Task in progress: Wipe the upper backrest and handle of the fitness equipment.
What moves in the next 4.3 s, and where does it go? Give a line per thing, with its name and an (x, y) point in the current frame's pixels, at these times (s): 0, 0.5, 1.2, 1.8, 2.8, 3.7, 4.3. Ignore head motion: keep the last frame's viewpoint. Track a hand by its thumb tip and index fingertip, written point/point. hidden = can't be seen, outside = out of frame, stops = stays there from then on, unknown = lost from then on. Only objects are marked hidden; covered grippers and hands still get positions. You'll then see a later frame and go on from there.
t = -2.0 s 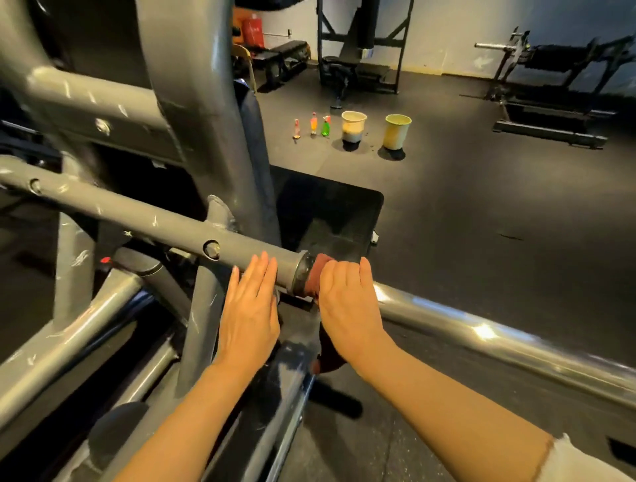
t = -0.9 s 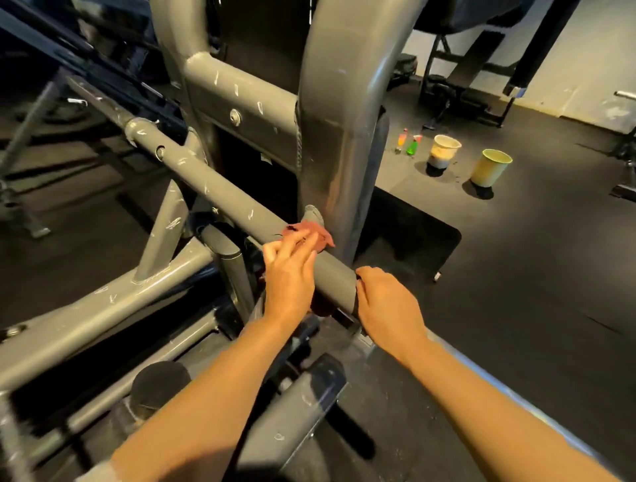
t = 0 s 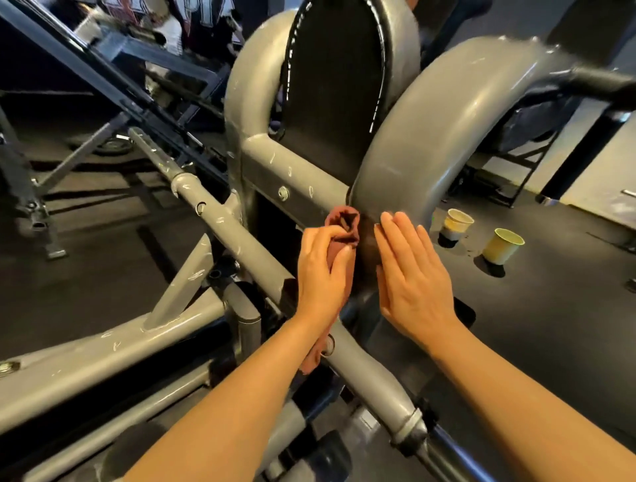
red cleaning cloth: (341, 238) (364, 224) (334, 221) (411, 156) (308, 183) (330, 189) (274, 224)
left hand: (342, 249)/(344, 239) (349, 250)/(358, 236) (328, 209)/(331, 197) (479, 46)/(506, 27) (304, 187)/(309, 161) (327, 214)/(331, 190) (260, 197)/(249, 174)
right hand: (383, 264)/(381, 221) (379, 260)/(380, 221) (387, 238)/(387, 195) (469, 102)/(486, 72) (338, 227)/(340, 199) (337, 213)/(339, 187) (345, 224)/(349, 214)

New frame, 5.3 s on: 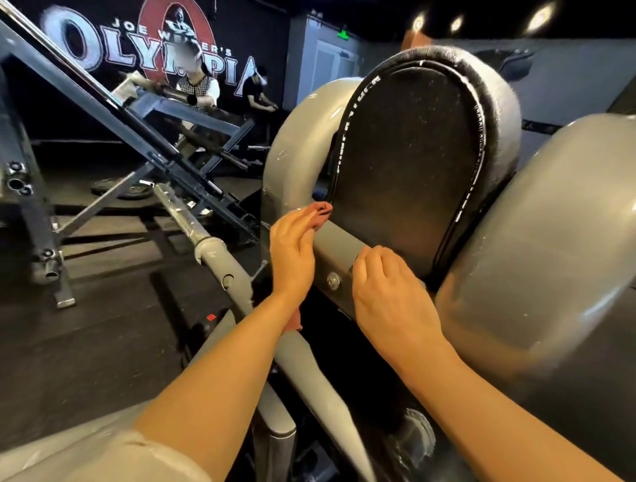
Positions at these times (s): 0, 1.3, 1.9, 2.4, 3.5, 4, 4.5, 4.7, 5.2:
red cleaning cloth: (316, 217) (418, 281) (345, 328) (409, 338) (408, 380) (498, 346) (427, 399) (419, 389) (338, 403)
left hand: (306, 230)/(326, 211) (406, 313)/(420, 282) (345, 318)/(339, 309) (413, 362)/(412, 354) (399, 399)/(394, 343) (404, 405)/(403, 345) (384, 422)/(397, 368) (377, 428)/(391, 377) (334, 367)/(327, 337)
right hand: (367, 275)/(371, 255) (439, 361)/(422, 326) (428, 359)/(420, 327) (429, 374)/(419, 347) (435, 406)/(420, 365) (477, 350)/(539, 279) (445, 445)/(433, 410) (447, 438)/(432, 400) (342, 365)/(338, 341)

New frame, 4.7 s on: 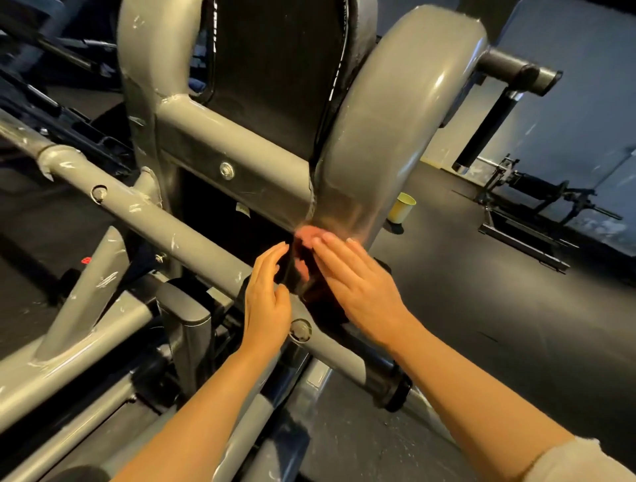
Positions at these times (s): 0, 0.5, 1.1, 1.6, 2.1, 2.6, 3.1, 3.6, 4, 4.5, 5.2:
red cleaning cloth: (308, 248) (243, 269) (269, 201) (215, 164) (165, 157) (171, 125) (175, 179) (252, 184) (291, 216) (194, 183) (217, 220)
left hand: (278, 285)/(286, 243) (235, 242)/(226, 220) (281, 216)/(273, 196) (205, 169)/(204, 157) (163, 166)/(160, 150) (167, 147)/(168, 130) (174, 181)/(173, 160) (247, 187)/(240, 172) (292, 228)/(291, 213) (187, 158)/(179, 149) (215, 227)/(218, 212)
right hand: (329, 278)/(317, 253) (242, 236)/(237, 221) (291, 215)/(292, 201) (253, 173)/(251, 163) (232, 143)/(235, 120) (229, 143)/(230, 125) (264, 222)/(260, 176) (322, 258)/(323, 227) (336, 300)/(337, 258) (279, 246)/(269, 199) (271, 256)/(262, 220)

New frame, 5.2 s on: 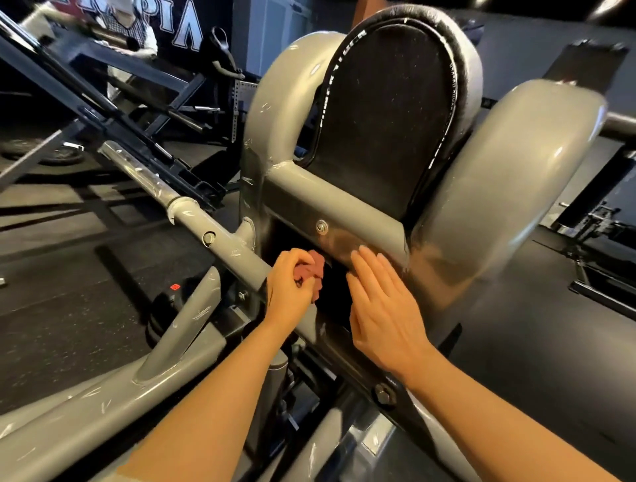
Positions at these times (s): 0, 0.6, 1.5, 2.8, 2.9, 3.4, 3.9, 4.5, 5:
red cleaning cloth: (310, 272) (357, 336) (339, 334) (348, 329) (344, 332) (305, 323) (270, 289) (256, 270) (265, 274)
left hand: (307, 278)/(313, 265) (289, 334)/(306, 302) (264, 323)/(289, 278) (333, 342)/(345, 321) (335, 323)/(352, 314) (307, 335)/(323, 308) (267, 295)/(271, 277) (248, 276)/(259, 264) (263, 298)/(268, 275)
right hand: (359, 312)/(353, 276) (370, 353)/(366, 328) (339, 419)/(337, 358) (334, 382)/(323, 358) (325, 381)/(315, 362) (344, 359)/(331, 336) (291, 295)/(295, 270) (293, 298)/(298, 301) (292, 296)/(297, 299)

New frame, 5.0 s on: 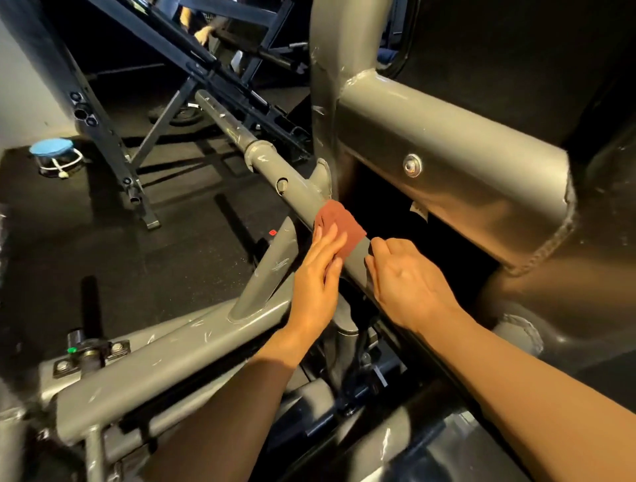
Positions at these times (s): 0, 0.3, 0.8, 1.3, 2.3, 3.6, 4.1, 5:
red cleaning cloth: (339, 228) (331, 219) (329, 222) (290, 199) (359, 322) outside (412, 478) (385, 479)
left hand: (337, 256)/(342, 229) (333, 254)/(316, 226) (338, 248)/(330, 231) (309, 192)/(307, 187) (361, 329)/(363, 295) outside outside/(357, 438) outside/(367, 443)
right hand: (370, 257)/(378, 260) (370, 252)/(378, 252) (370, 253)/(377, 259) (369, 252)/(381, 261) (384, 273)/(390, 267) outside outside/(411, 458) outside/(398, 458)

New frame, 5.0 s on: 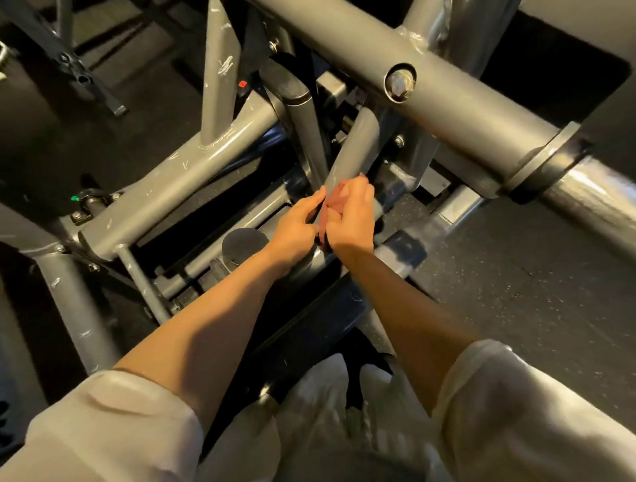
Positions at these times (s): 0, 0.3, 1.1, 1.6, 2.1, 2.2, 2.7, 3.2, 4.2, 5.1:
red cleaning cloth: (335, 205) (352, 167) (336, 179) (324, 213) (312, 236) (317, 239) (346, 218) (348, 231) (395, 177) (393, 180)
left hand: (319, 235)/(322, 191) (307, 237)/(320, 194) (299, 247)/(308, 219) (287, 247)/(293, 228) (284, 249)/(294, 237) (288, 248)/(288, 226) (306, 242)/(309, 214) (321, 244)/(316, 224) (344, 266)/(343, 233) (345, 268)/(344, 232)
right hand: (337, 208)/(345, 189) (345, 176)/(362, 152) (337, 230)/(316, 182) (329, 255)/(303, 223) (302, 261)/(299, 248) (319, 257)/(310, 256) (343, 232)/(332, 221) (337, 257)/(327, 247) (390, 207)/(380, 191) (365, 194)/(364, 187)

